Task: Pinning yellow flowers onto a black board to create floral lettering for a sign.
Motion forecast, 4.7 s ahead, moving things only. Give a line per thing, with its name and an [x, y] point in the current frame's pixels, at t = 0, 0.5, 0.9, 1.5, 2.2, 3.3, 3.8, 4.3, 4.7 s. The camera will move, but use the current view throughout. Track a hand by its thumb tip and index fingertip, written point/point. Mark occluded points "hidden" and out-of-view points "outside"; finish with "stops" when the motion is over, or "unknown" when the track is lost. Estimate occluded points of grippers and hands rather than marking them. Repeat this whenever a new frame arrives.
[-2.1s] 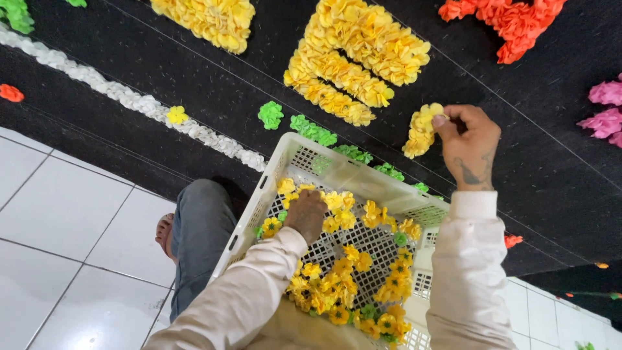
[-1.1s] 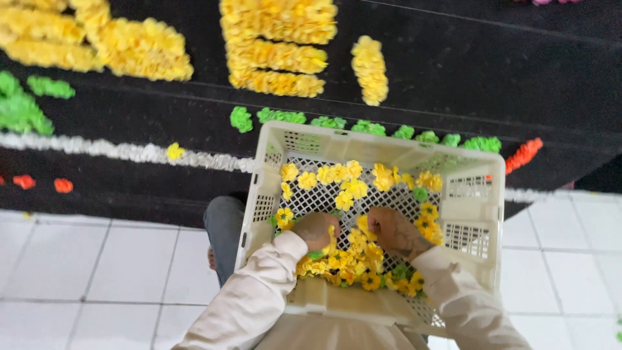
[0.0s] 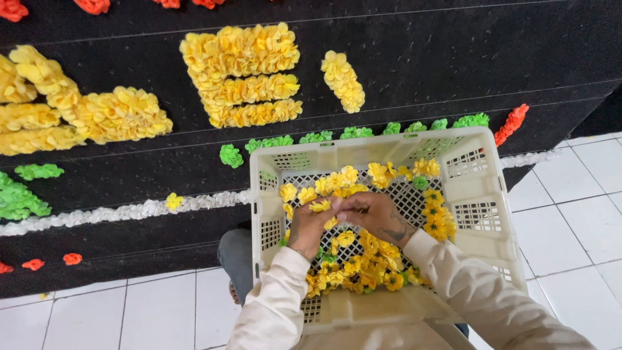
yellow fabric flower: [331, 205] [332, 206] [342, 155] [335, 62] [322, 49] [322, 49] hidden hidden hidden
yellow fabric flower: hidden hidden hidden hidden hidden [318, 182] [342, 61] [333, 41] [330, 40]
yellow fabric flower: hidden hidden hidden hidden hidden [297, 189] [311, 202] [315, 197] [318, 194]
left hand: [337, 200]/[335, 198] [331, 197]/[332, 198] [311, 190]/[327, 193] [326, 203]/[326, 189] [304, 184]/[304, 178] [309, 184]/[302, 180] [308, 189]/[313, 181] [328, 206]/[329, 195] [303, 180]/[328, 181]
right hand: [336, 215]/[335, 204] [335, 208]/[341, 195] [350, 161]/[342, 151] [338, 60]/[342, 57] [314, 181]/[310, 172] [308, 189]/[315, 181] [343, 60]/[334, 51] [330, 40]/[338, 39] [323, 200]/[316, 184]

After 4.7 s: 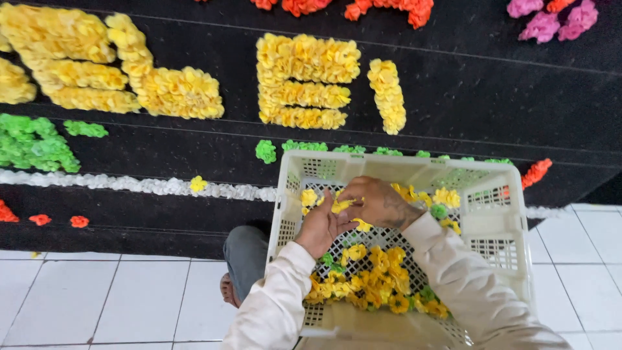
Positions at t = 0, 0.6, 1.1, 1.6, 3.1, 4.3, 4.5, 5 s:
yellow fabric flower: [340, 205] [391, 65] [383, 58] [380, 62] [380, 62] hidden hidden hidden
handful of yellow flowers: hidden hidden hidden hidden [354, 252] [373, 221] [375, 221] [369, 211]
yellow fabric flower: hidden hidden hidden hidden [386, 263] [404, 136] [403, 130] [401, 127]
left hand: [329, 190]/[351, 196] [341, 265]/[349, 257] [347, 276]/[343, 262] [358, 303]/[345, 278] [370, 257]/[371, 249] [380, 220]/[377, 215] [384, 220]/[379, 217] [378, 209]/[372, 206]
right hand: [344, 212]/[340, 196] [388, 71]/[392, 61] [382, 58]/[394, 66] [381, 168]/[382, 170] [393, 268]/[381, 263] [405, 133]/[407, 128] [407, 130]/[408, 125] [394, 165]/[397, 163]

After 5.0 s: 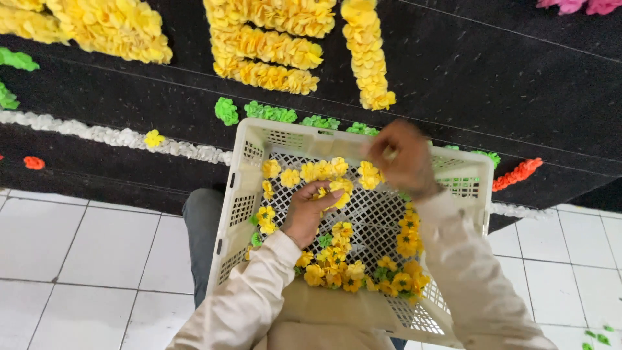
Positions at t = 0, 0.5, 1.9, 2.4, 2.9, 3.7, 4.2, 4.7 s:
handful of yellow flowers: [333, 192] [330, 198] [323, 202] [326, 194] [324, 202] [324, 189] [322, 191] hidden
yellow fabric flower: hidden hidden [370, 145] [384, 89] [384, 83] [385, 76] hidden hidden
yellow fabric flower: hidden hidden hidden hidden hidden [391, 102] [392, 69] [384, 68]
left hand: [342, 191]/[338, 186] [341, 192]/[339, 186] [324, 181]/[332, 174] [327, 185]/[334, 178] [332, 185]/[335, 182] [329, 185]/[332, 178] [333, 184]/[336, 180] [337, 180]/[352, 184]
right hand: [366, 144]/[369, 142] [399, 137]/[389, 129] [379, 144]/[372, 130] [391, 85]/[384, 77] [386, 78]/[388, 73] [389, 107]/[383, 104] [389, 68]/[391, 61] [348, 178]/[337, 171]

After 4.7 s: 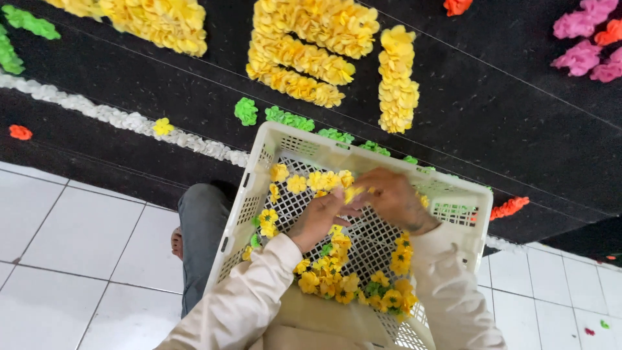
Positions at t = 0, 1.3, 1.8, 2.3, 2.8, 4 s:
yellow fabric flower: hidden hidden [338, 189] [421, 91] [412, 78] hidden
left hand: [348, 193]/[360, 199] [322, 185]/[324, 187] [338, 196]/[338, 197] [333, 193]/[335, 188] [330, 192]/[332, 185] [335, 192]/[334, 182]
right hand: [358, 193]/[350, 185] [376, 195]/[364, 169] [343, 193]/[340, 182] [420, 93]/[421, 86] [398, 94]/[410, 100] [407, 77]/[424, 83]

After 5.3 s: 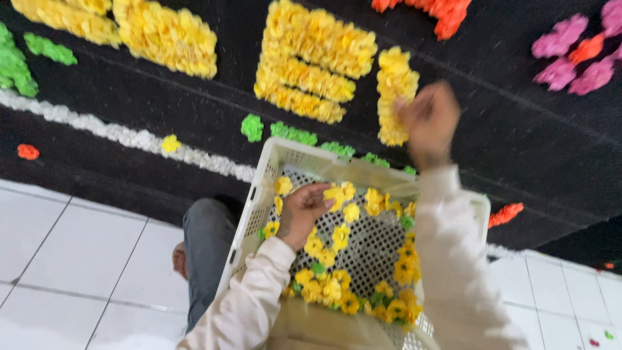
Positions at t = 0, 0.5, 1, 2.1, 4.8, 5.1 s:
yellow fabric flower: [332, 195] [409, 119] [413, 66] hidden hidden hidden
handful of yellow flowers: hidden hidden hidden hidden [323, 232] [322, 203]
left hand: [336, 198]/[331, 185] [333, 195]/[326, 181] [328, 188]/[325, 179] unknown
right hand: [392, 101]/[403, 108] [402, 124]/[404, 119] [405, 71]/[415, 66] [326, 299]/[319, 258] [373, 213]/[363, 202] [375, 168]/[376, 159]

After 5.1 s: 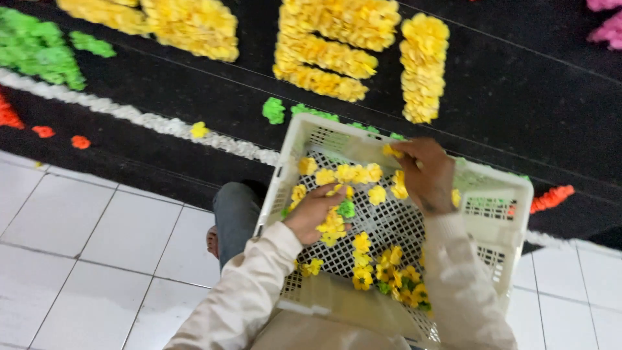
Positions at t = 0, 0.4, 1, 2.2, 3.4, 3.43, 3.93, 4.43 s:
handful of yellow flowers: [336, 192] [343, 197] [338, 195] [336, 191] [322, 185] stops
yellow fabric flower: [392, 151] [381, 114] [379, 97] stops
yellow fabric flower: hidden hidden hidden hidden [351, 179] [352, 176] [398, 105] [404, 94]
left hand: [336, 190]/[338, 191] [349, 194]/[352, 195] [347, 186]/[347, 203] [344, 189]/[346, 182] [339, 179]/[335, 175] [339, 178]/[335, 174] [339, 179]/[337, 173] [335, 177]/[330, 174]
right hand: [390, 153]/[389, 144] [391, 114]/[384, 107] [382, 101]/[396, 105] [387, 101]/[393, 97] [343, 182]/[340, 169] [347, 178]/[343, 168] [397, 103]/[402, 98] [398, 106]/[409, 117]

